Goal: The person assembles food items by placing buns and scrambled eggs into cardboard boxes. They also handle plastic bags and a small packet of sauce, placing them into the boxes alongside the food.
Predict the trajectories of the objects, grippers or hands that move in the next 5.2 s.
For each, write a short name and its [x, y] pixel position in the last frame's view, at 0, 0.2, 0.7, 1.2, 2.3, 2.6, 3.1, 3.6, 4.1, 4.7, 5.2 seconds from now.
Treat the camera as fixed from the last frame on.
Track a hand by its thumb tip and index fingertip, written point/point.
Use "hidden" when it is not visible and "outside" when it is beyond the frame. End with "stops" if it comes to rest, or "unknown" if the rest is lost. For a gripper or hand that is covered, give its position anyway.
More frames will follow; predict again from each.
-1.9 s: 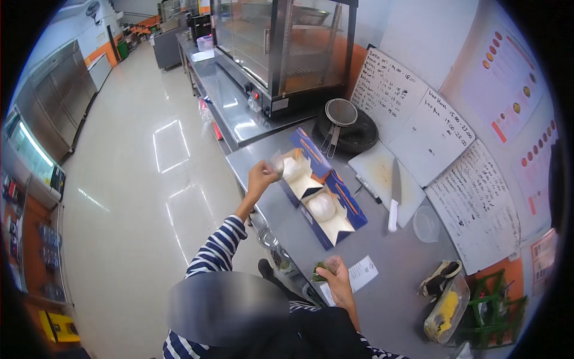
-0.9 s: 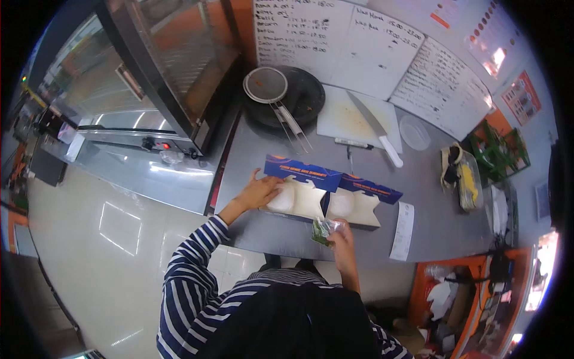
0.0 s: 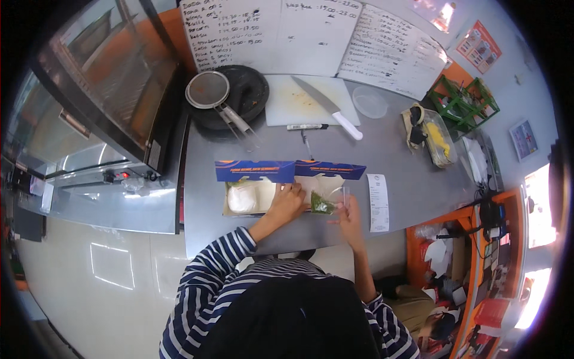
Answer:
clear packet of green sauce: [324, 201] [316, 196] [300, 196] [311, 202] stops
clear packet of red-brown sauce: hidden hidden hidden hidden hidden hidden hidden [484, 114] [487, 140] [387, 212] [305, 199]
clear packet of red-brown sauce: hidden hidden hidden hidden hidden hidden hidden [484, 114] [487, 141] [383, 219] [269, 227]
left hand: [306, 207]/[302, 195] [298, 218]/[299, 210] [291, 220]/[294, 215] [338, 244]/[339, 241] [433, 207]/[432, 205] [439, 208]/[440, 201] [418, 207]/[415, 211] [418, 207]/[414, 210] [458, 182]/[456, 176] [379, 212]/[373, 210] [261, 226]/[260, 224]
right hand: [337, 206]/[334, 203] [329, 207]/[321, 198] [305, 200]/[304, 192] [389, 228]/[389, 225] [479, 160]/[477, 159] [480, 129]/[481, 127] [473, 110]/[472, 103] [487, 113]/[487, 111] [489, 132]/[490, 128] [390, 191]/[384, 194] [308, 184]/[300, 183]

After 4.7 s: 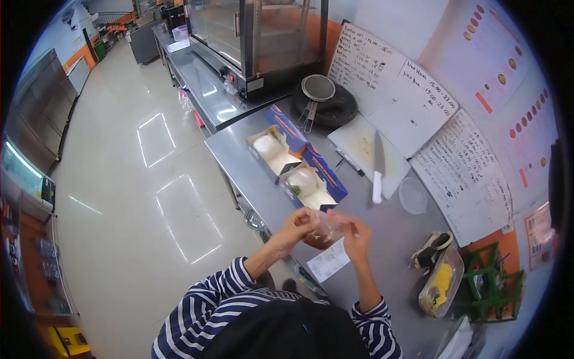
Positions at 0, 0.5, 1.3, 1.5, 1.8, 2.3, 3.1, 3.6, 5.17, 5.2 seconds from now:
clear packet of red-brown sauce: [326, 233] [293, 182] [299, 186] [302, 186] [310, 196] [315, 195] [308, 189] [318, 192] [306, 176] [306, 176]
clear packet of red-brown sauce: [317, 235] [254, 161] [257, 140] [257, 140] [268, 175] [291, 194] [288, 190] [273, 166] [260, 145] [260, 145]
left hand: [318, 220]/[318, 218] [251, 153]/[252, 156] [256, 133]/[257, 136] [256, 134]/[259, 137] [286, 169]/[285, 171] [290, 190]/[297, 188] [285, 189]/[291, 185] [281, 170]/[290, 166] [254, 146]/[263, 134] [252, 149]/[260, 135]
right hand: [345, 222]/[338, 217] [305, 178]/[301, 171] [308, 185]/[310, 187] [312, 190]/[312, 190] [320, 197]/[318, 197] [322, 197]/[324, 200] [317, 189]/[319, 190] [326, 192]/[327, 197] [267, 154]/[270, 152] [266, 155]/[270, 153]

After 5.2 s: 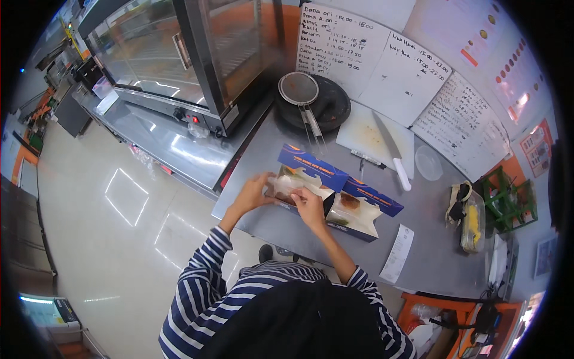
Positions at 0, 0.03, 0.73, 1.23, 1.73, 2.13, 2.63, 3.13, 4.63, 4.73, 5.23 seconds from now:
metal measuring scoop: hidden hidden hidden hidden [472, 235] [464, 235] [470, 236] [468, 233] [461, 236] [460, 236] [467, 238]
left hand: [279, 197]/[280, 177] [277, 201]/[277, 180] [266, 207]/[265, 196] [265, 192]/[259, 180] [374, 250]/[376, 246] [456, 255]/[452, 247] [458, 246]/[449, 240] [457, 246]/[456, 232] [459, 244]/[462, 228] [459, 244]/[462, 229] [459, 245]/[462, 235]
right hand: [293, 196]/[294, 191] [293, 197]/[294, 192] [281, 200]/[281, 198] [303, 213]/[305, 207] [465, 257]/[466, 256] [464, 245]/[465, 244] [471, 244]/[470, 242] [468, 241]/[469, 239] [463, 244]/[462, 243] [464, 242]/[463, 242] [471, 243]/[468, 244]

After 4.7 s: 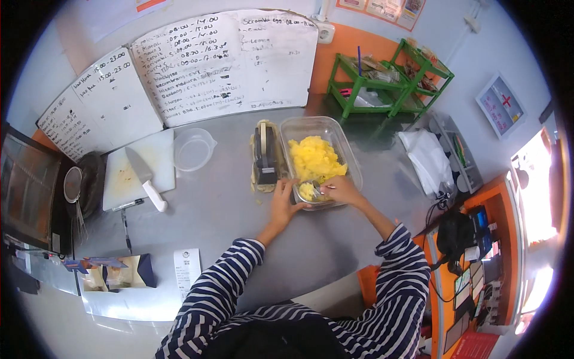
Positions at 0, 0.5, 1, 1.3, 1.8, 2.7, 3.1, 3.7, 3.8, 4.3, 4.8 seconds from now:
metal measuring scoop: [309, 190] [326, 183] [301, 194] [178, 259] [141, 273] [139, 274] [150, 267] [316, 190] [312, 189] [330, 181] [263, 200]
left hand: [310, 204]/[298, 182] [309, 205]/[303, 191] [262, 312]/[264, 302] [148, 302]/[133, 290] [155, 303]/[136, 288] [158, 302]/[139, 288] [156, 302]/[141, 292] [303, 228]/[290, 199] [307, 225]/[295, 195] [273, 258]/[265, 231] [193, 301]/[185, 289]
right hand: [324, 191]/[323, 192] [341, 183]/[339, 185] [322, 192]/[322, 196] [199, 257]/[196, 254] [158, 282]/[151, 275] [157, 285]/[151, 276] [171, 276]/[168, 266] [330, 199]/[333, 194] [324, 195]/[327, 190] [344, 179]/[345, 181] [286, 204]/[286, 205]

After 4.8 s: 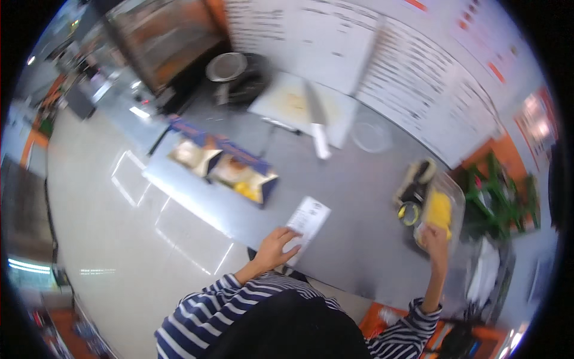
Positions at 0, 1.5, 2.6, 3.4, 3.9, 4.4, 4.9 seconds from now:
metal measuring scoop: [410, 214] [428, 229] [432, 224] [429, 201] [433, 226] [420, 223] [435, 231]
left hand: [292, 245]/[294, 231] [414, 229]/[408, 212] [416, 226]/[411, 208] [414, 226]/[410, 210] [414, 225]/[411, 208] [415, 227]/[415, 207] [416, 243]/[423, 222]
right hand: [420, 228]/[418, 228] [432, 245]/[434, 239] [427, 236]/[428, 234] [426, 225]/[428, 216] [433, 240]/[432, 236] [433, 229]/[430, 229] [443, 245]/[441, 245]

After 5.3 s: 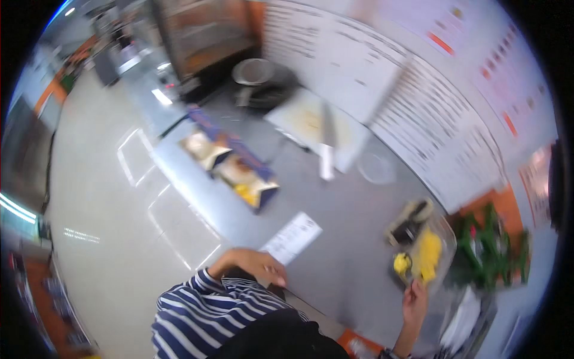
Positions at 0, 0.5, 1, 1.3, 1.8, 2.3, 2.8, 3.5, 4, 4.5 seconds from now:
metal measuring scoop: [403, 264] [216, 166] [207, 164] [208, 160] [358, 235] [416, 263] [422, 244] [410, 257] [423, 251] [229, 176]
left hand: [281, 278]/[283, 275] [199, 182]/[200, 166] [195, 193]/[197, 173] [196, 194]/[198, 177] [213, 198]/[214, 187] [382, 271]/[386, 255] [401, 257]/[398, 247] [403, 260]/[401, 247] [313, 289]/[319, 280] [226, 246]/[225, 250]
right hand: [415, 280]/[413, 280] [233, 178]/[230, 179] [210, 185]/[209, 175] [211, 180]/[212, 171] [352, 266]/[347, 264] [415, 272]/[414, 268] [414, 255]/[416, 254] [420, 264]/[417, 269] [430, 268]/[427, 276] [245, 194]/[246, 191]

